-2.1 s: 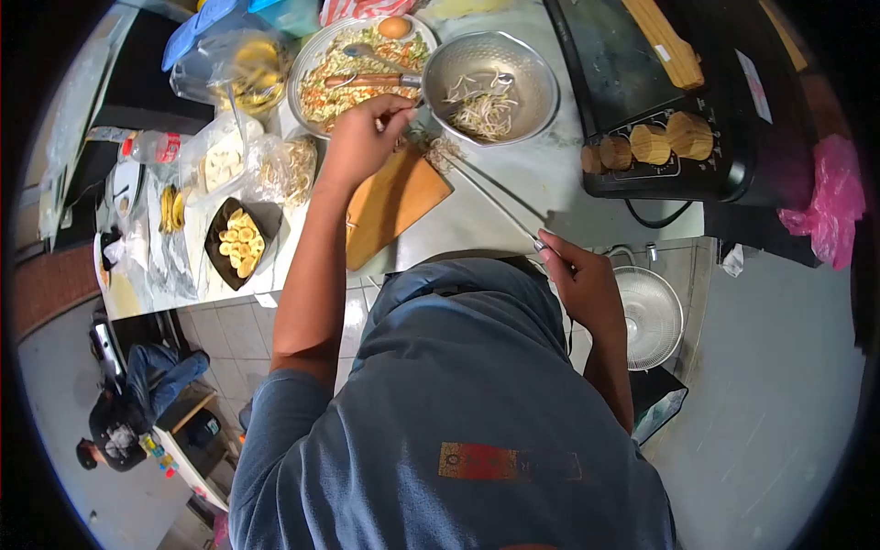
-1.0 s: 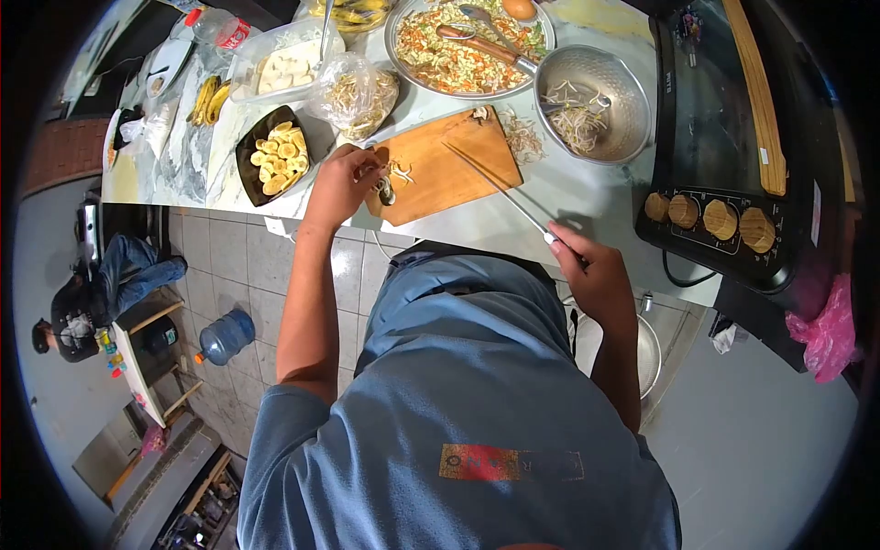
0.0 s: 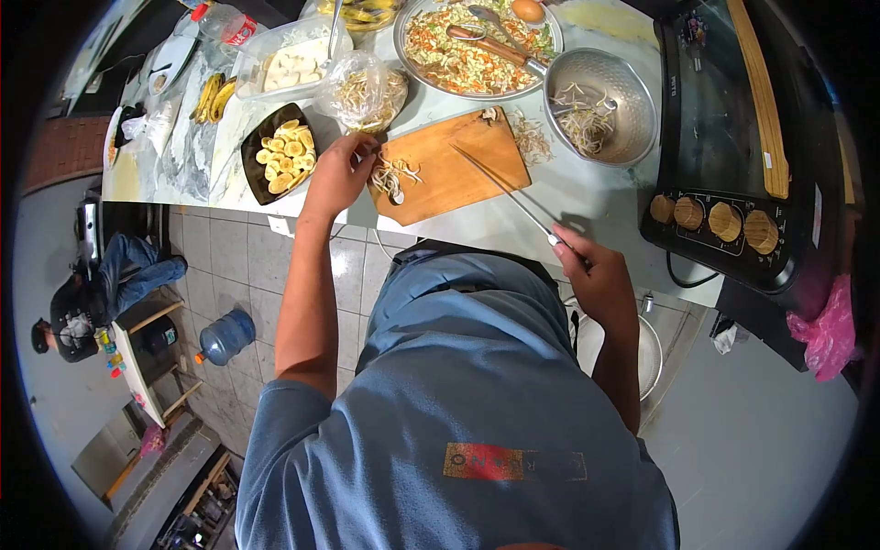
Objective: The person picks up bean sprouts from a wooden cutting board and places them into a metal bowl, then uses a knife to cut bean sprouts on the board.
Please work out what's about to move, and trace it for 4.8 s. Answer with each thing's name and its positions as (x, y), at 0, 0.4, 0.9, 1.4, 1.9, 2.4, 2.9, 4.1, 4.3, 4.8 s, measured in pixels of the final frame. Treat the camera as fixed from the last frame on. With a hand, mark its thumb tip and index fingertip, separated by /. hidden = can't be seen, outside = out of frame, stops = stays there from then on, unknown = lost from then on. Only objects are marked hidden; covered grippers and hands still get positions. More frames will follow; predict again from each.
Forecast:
long kitchen knife: (517, 202) (520, 203) (544, 209) (519, 207) (524, 200) (516, 199) (515, 196) (578, 217) (584, 230) (571, 231)
bean sprout: hidden (382, 153) (461, 153) (463, 156) (463, 155) (464, 157) (461, 154) (498, 123) (566, 112) hidden
left hand: (374, 158)/(372, 147) (380, 152)/(373, 150) (463, 147)/(457, 144) (454, 163)/(440, 161) (452, 146)/(442, 142) (465, 171)/(448, 168) (468, 170)/(448, 163) (492, 130)/(483, 128) (552, 117)/(544, 106) (449, 110)/(442, 100)
right hand: (559, 249)/(559, 229) (562, 251)/(561, 231) (577, 258)/(577, 239) (553, 252)/(549, 240) (559, 248)/(559, 233) (554, 246)/(553, 232) (555, 240)/(554, 227) (608, 263)/(608, 252) (611, 279)/(611, 265) (599, 274)/(598, 259)

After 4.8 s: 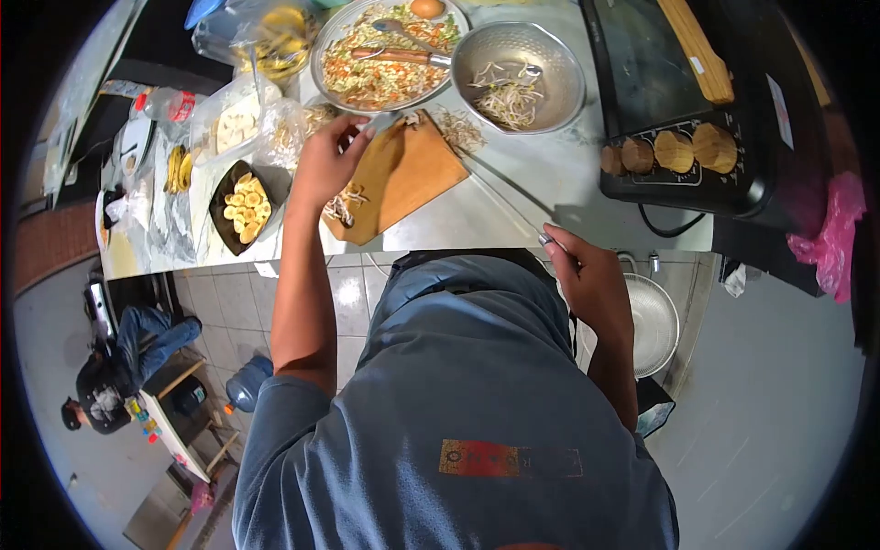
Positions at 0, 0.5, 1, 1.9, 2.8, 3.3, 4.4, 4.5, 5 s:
long kitchen knife: (510, 209) (455, 203) (463, 200) (481, 202) (446, 206) (445, 208) (444, 199) (447, 198) (515, 196)
bean sprout: hidden (341, 191) (334, 174) (384, 165) (382, 166) (381, 166) (361, 153) (363, 152) (428, 112)
left hand: (366, 129)/(361, 121) (337, 186)/(329, 179) (324, 164)/(322, 164) (375, 166)/(373, 166) (373, 171)/(366, 171) (371, 170)/(365, 170) (349, 160)/(343, 160) (349, 159)/(344, 158) (418, 115)/(411, 111)
right hand: (550, 246)/(548, 230) (510, 235)/(507, 219) (519, 237)/(516, 219) (527, 237)/(526, 219) (494, 242)/(495, 229) (491, 240)/(491, 228) (489, 233)/(491, 220) (488, 233)/(491, 219) (554, 238)/(557, 228)

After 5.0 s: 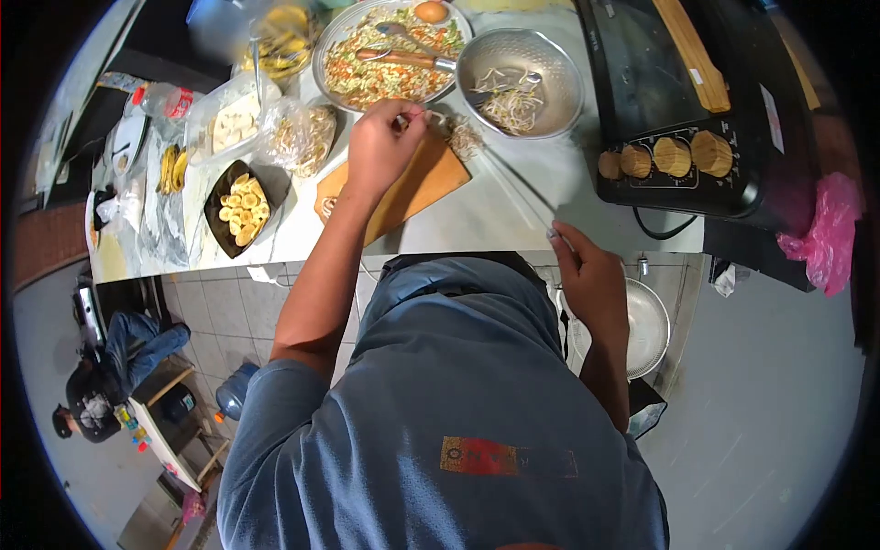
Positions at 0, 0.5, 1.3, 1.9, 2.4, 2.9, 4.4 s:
long kitchen knife: (518, 199) (517, 204) (469, 181) (458, 202) (450, 210) (444, 228) (507, 207)
bean sprout: (373, 195) (373, 195) (380, 190) (384, 182) (390, 189) (389, 184) (406, 156)
left hand: (425, 117)/(417, 114) (427, 102)/(427, 88) (372, 196)/(365, 190) (371, 181)/(361, 182) (384, 188)/(371, 187) (381, 186)/(372, 187) (398, 156)/(394, 150)
right hand: (557, 240)/(559, 230) (555, 239)/(552, 228) (519, 211)/(517, 198) (506, 232)/(503, 221) (498, 248)/(497, 240) (485, 263)/(484, 252) (542, 249)/(543, 238)

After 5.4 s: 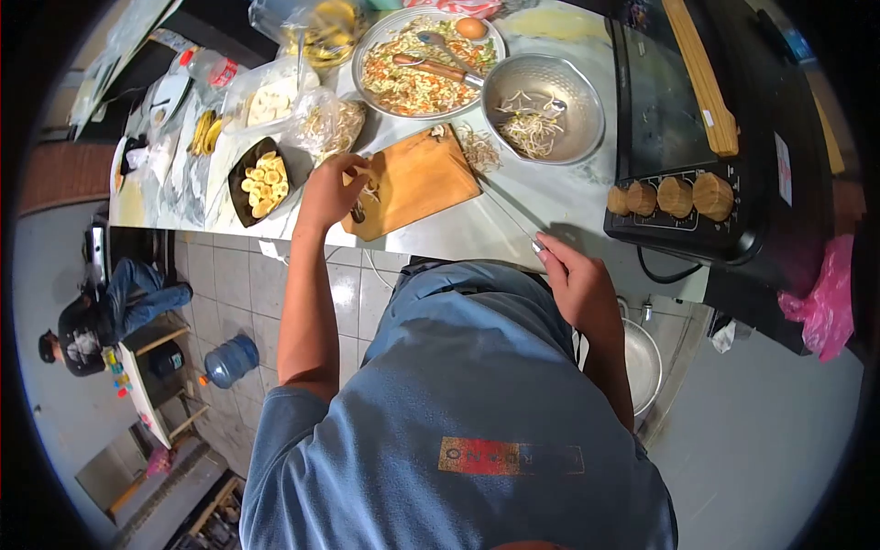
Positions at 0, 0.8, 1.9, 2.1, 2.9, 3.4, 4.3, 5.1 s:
long kitchen knife: (509, 217) (492, 212) (470, 227) (468, 228) (466, 228) (502, 217) (500, 210) (461, 189)
bean sprout: (369, 173) (420, 169) (418, 177) (418, 177) (419, 177) (426, 172) hidden hidden
left hand: (364, 178)/(363, 165) (420, 182)/(409, 176) (417, 184)/(406, 176) (417, 185)/(407, 175) (418, 183)/(408, 175) (419, 175)/(409, 167) (386, 131)/(381, 129) (367, 185)/(358, 189)
right hand: (545, 254)/(542, 238) (532, 252)/(531, 239) (503, 268)/(504, 257) (502, 269)/(504, 258) (499, 271)/(503, 258) (528, 260)/(532, 248) (536, 252)/(536, 240) (508, 223)/(505, 208)

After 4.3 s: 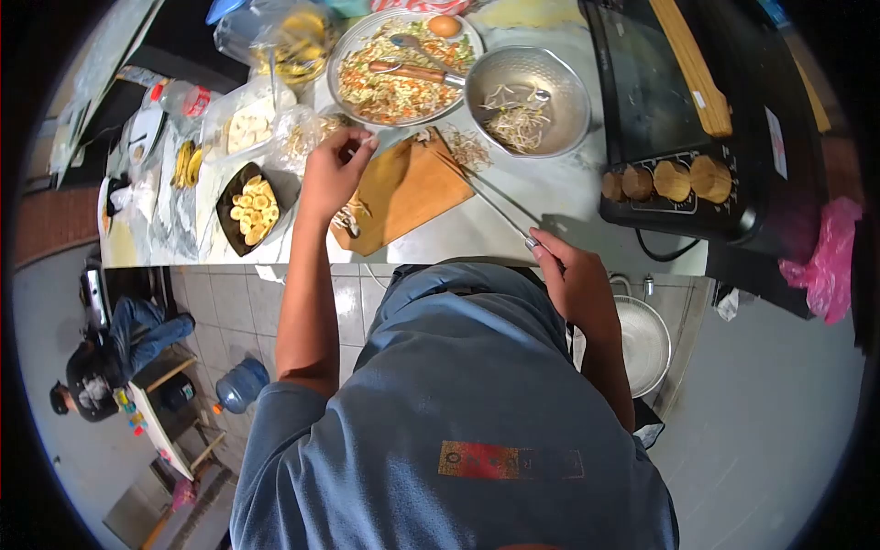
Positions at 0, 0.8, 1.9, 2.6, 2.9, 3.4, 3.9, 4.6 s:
long kitchen knife: (496, 210) (455, 194) (471, 197) (457, 202) (456, 204) (455, 204) (498, 199) (500, 213)
bean sprout: hidden (361, 207) (396, 170) (396, 169) (396, 169) (396, 170) (385, 160) hidden
left hand: (371, 143)/(365, 141) (358, 199)/(349, 204) (385, 170)/(381, 173) (392, 174)/(382, 174) (392, 174)/(381, 176) (391, 175)/(383, 175) (382, 171)/(376, 174) (400, 169)/(399, 161)
right hand: (538, 250)/(535, 236) (507, 224)/(501, 208) (518, 232)/(513, 214) (501, 241)/(497, 226) (500, 241)/(496, 226) (497, 237)/(494, 223) (535, 238)/(536, 224) (536, 254)/(537, 239)

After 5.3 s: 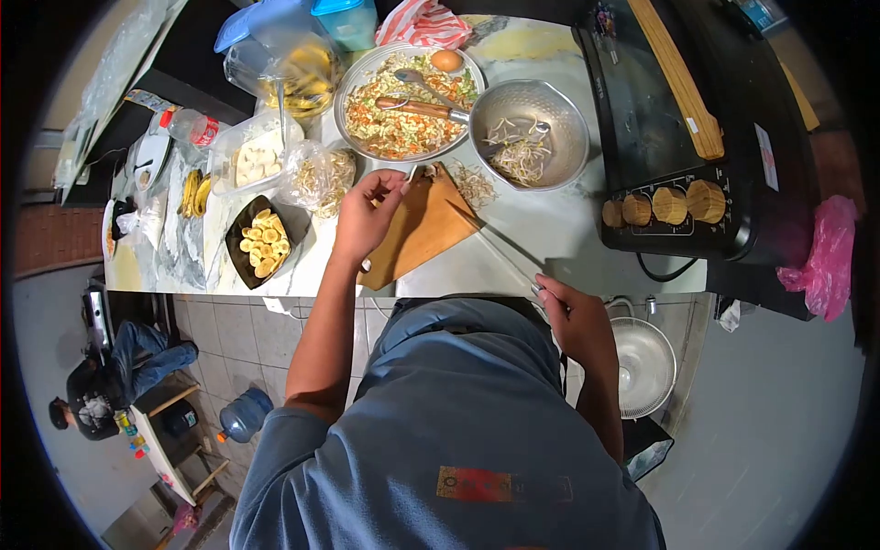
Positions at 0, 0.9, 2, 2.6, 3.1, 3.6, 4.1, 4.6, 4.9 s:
long kitchen knife: (503, 257) (540, 252) (559, 247) (536, 257) (489, 257) (483, 253) (479, 252) (469, 243) (465, 245)
bean sprout: (415, 170) (412, 187) (462, 170) hidden hidden hidden hidden hidden hidden
bean sprout: hidden hidden hidden hidden (361, 244) (375, 232) (391, 227) stops
left hand: (402, 187)/(401, 179) (405, 202)/(403, 191) (456, 179)/(451, 170) (431, 191)/(427, 183) (345, 237)/(343, 229) (372, 232)/(363, 231) (384, 246)/(375, 239) (380, 240)/(371, 232) (380, 240)/(372, 230)
right hand: (544, 293)/(542, 277) (585, 285)/(580, 270) (602, 286)/(596, 269) (583, 290)/(577, 272) (543, 284)/(537, 266) (538, 282)/(532, 265) (533, 276)/(527, 257) (526, 263)/(521, 245) (513, 259)/(510, 247)

